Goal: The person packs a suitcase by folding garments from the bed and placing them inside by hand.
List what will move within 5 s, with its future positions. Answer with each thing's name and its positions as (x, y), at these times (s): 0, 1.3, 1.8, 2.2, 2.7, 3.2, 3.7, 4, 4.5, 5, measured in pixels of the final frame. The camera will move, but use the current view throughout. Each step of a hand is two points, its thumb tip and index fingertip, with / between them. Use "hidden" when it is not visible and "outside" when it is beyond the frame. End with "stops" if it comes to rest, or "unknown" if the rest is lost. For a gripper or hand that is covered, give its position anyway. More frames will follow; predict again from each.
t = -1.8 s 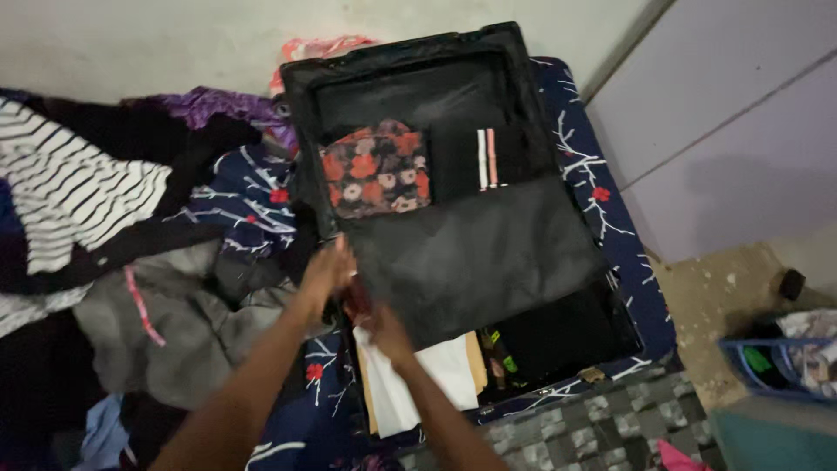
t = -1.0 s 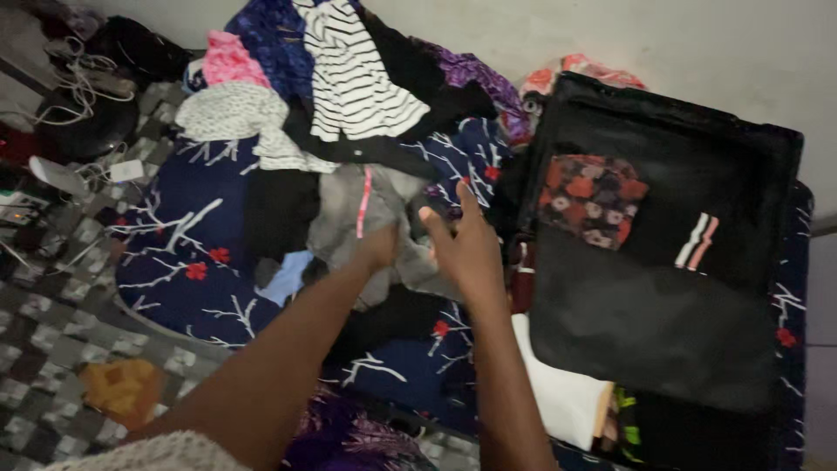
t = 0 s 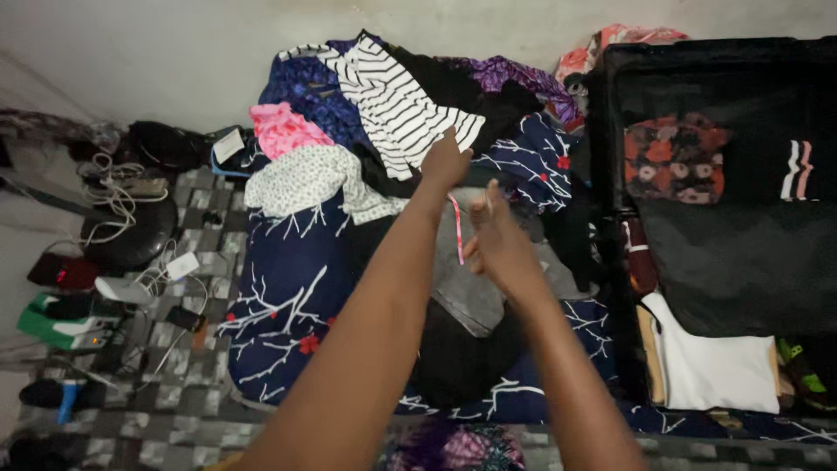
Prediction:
white top with black stripes: (400, 107) (400, 107) (400, 107) (400, 107) (407, 110) (392, 206) (461, 196) (567, 246) (703, 455) (670, 458)
left hand: (468, 151)/(449, 129) (503, 125)/(483, 93) (462, 146)/(440, 123) (395, 151)/(377, 139) (381, 184)/(382, 182) (390, 203)/(407, 204) (437, 212)/(458, 201) (573, 332)/(589, 289) outside (498, 395)/(439, 368)
right hand: (471, 203)/(490, 187) (544, 133)/(534, 139) (516, 153)/(513, 148) (428, 163)/(418, 158) (438, 143)/(437, 144) (423, 276)/(414, 251) (523, 303)/(525, 279) (620, 328)/(663, 268) outside outside

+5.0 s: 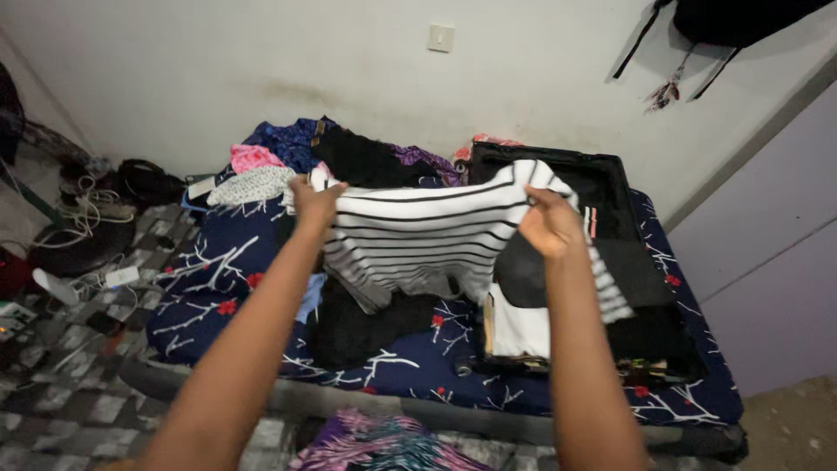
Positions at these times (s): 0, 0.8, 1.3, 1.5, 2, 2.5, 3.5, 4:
white top with black stripes: (425, 235) (364, 236) (286, 268) (261, 284) (358, 259) (369, 237) (361, 187) (335, 201)
left hand: (343, 186)/(319, 178) (339, 215)/(352, 208) (329, 180)/(345, 172) (337, 185)/(353, 176) (322, 267)/(331, 247) (302, 208)/(301, 208) (308, 61)/(315, 74) (316, 65)/(332, 81)
right hand: (531, 183)/(516, 174) (402, 163)/(396, 157) (375, 202)/(386, 216) (328, 203)/(326, 189) (381, 158)/(378, 159) (452, 154)/(455, 149) (469, 104)/(459, 112) (432, 108)/(428, 119)

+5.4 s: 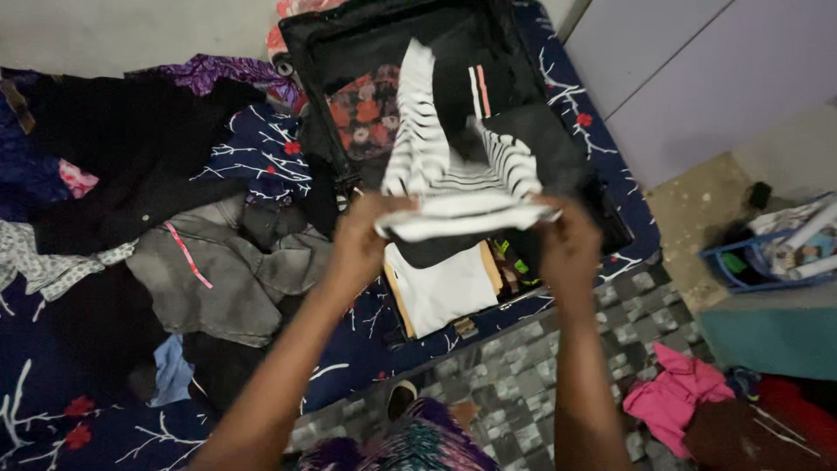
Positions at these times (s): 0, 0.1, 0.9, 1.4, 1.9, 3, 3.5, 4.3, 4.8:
white top with black stripes: (451, 177) (458, 191) (451, 205) (449, 215) (447, 206) stops
left hand: (390, 233)/(408, 210) (398, 260)/(421, 245) (432, 253)/(428, 232) (413, 245)/(425, 248) (439, 209)/(413, 185) (435, 226)/(430, 183) (449, 273)/(447, 271) (434, 189)/(440, 158) (449, 267)/(451, 257)
right hand: (544, 221)/(535, 206) (518, 256)/(511, 237) (453, 282)/(441, 274) (518, 193)/(474, 199) (421, 274)/(449, 247) (427, 308)/(454, 270) (475, 211)/(470, 219) (435, 297)/(455, 263) (460, 253)/(477, 239)

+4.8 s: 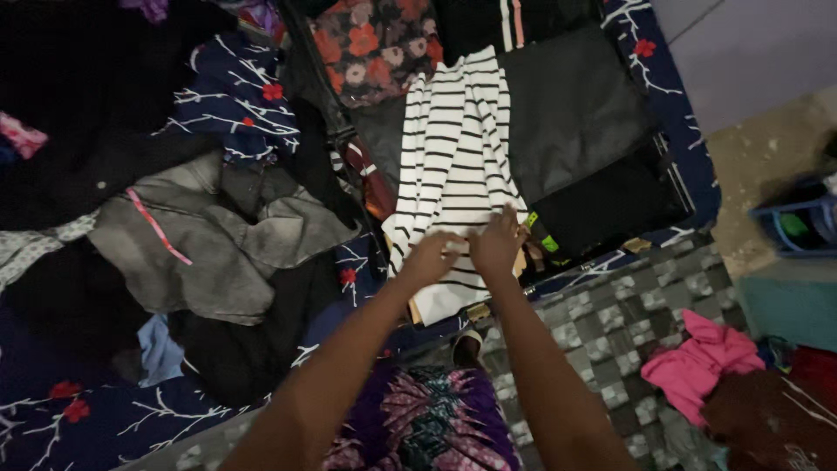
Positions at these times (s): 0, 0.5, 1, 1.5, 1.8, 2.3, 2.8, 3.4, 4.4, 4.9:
white top with black stripes: (455, 170) (456, 179) (474, 182) (477, 178) (475, 177) (464, 168) (465, 170) (458, 159) (441, 164) (436, 174)
left hand: (455, 253)/(459, 240) (492, 236)/(496, 231) (524, 260)/(513, 263) (512, 262)/(506, 265) (503, 262)/(500, 265) (484, 259)/(482, 262) (484, 256)/(477, 256) (418, 231)/(403, 223) (411, 218)/(418, 199) (387, 214)/(368, 203)
right hand: (470, 232)/(493, 215) (494, 231)/(499, 216) (508, 164)/(509, 159) (535, 116)/(519, 119) (539, 77)/(524, 79) (532, 68)/(526, 52) (509, 105)/(510, 99) (440, 165)/(441, 160) (472, 122)/(462, 121) (453, 89)/(461, 76)

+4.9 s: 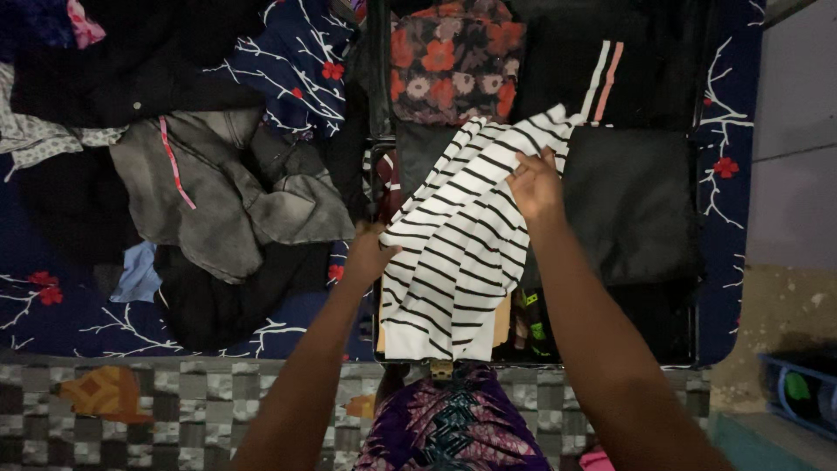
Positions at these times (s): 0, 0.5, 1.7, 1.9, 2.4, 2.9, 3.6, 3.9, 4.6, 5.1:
white top with black stripes: (464, 233) (469, 226) (475, 285) (480, 290) (488, 284) (494, 279) (489, 287) (474, 288) (458, 303) (454, 302)
left hand: (399, 249)/(386, 229) (401, 275)/(380, 269) (407, 369)/(392, 353) (401, 343)/(386, 326) (453, 246)/(465, 232) (451, 208)/(444, 183) (423, 330)/(410, 317) (424, 365)/(412, 339) (383, 386)/(387, 373) (394, 322)/(389, 311)
right hand: (520, 157)/(535, 144) (509, 208)/(506, 204) (488, 377)/(490, 371) (500, 371)/(511, 365) (516, 321)/(529, 313) (522, 326)/(524, 320) (524, 358)/(540, 355) (473, 365)/(494, 357) (474, 403)/(479, 390) (454, 309)/(459, 302)

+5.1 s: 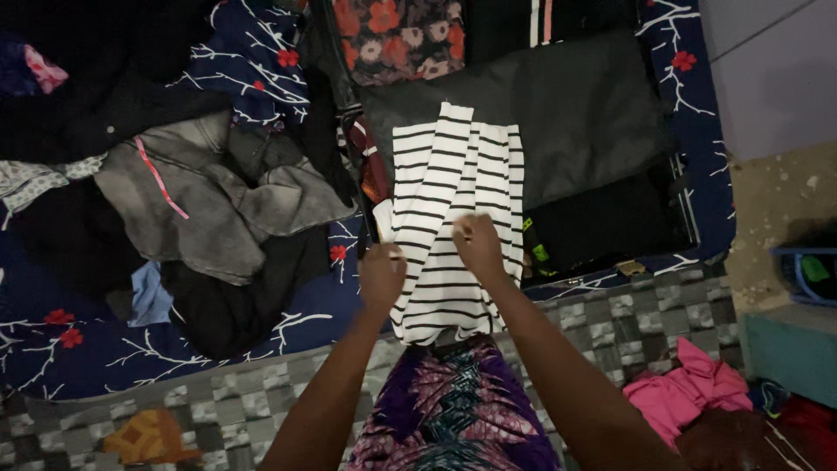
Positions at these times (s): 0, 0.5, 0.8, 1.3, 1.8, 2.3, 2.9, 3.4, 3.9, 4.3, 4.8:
white top with black stripes: (455, 225) (456, 226) (455, 231) (455, 227) (458, 229) (457, 224) (469, 203) (484, 225) (590, 255) (763, 142) (679, 113)
left hand: (403, 258)/(396, 249) (399, 265)/(391, 263) (394, 275)/(389, 267) (394, 281)/(381, 268) (400, 294)/(393, 297) (414, 292)/(396, 278) (466, 288)/(457, 270) (461, 261)/(471, 235) (535, 229)/(560, 188) (672, 169)/(687, 162) (595, 166)/(599, 146)
right hand: (457, 233)/(460, 225) (425, 200)/(430, 191) (433, 218)/(431, 216) (463, 242)/(464, 228) (518, 294)/(533, 279) (501, 294)/(512, 293) (470, 282)/(479, 272) (507, 270)/(513, 249) (615, 251)/(593, 231) (799, 146)/(744, 126) (732, 138)/(714, 115)

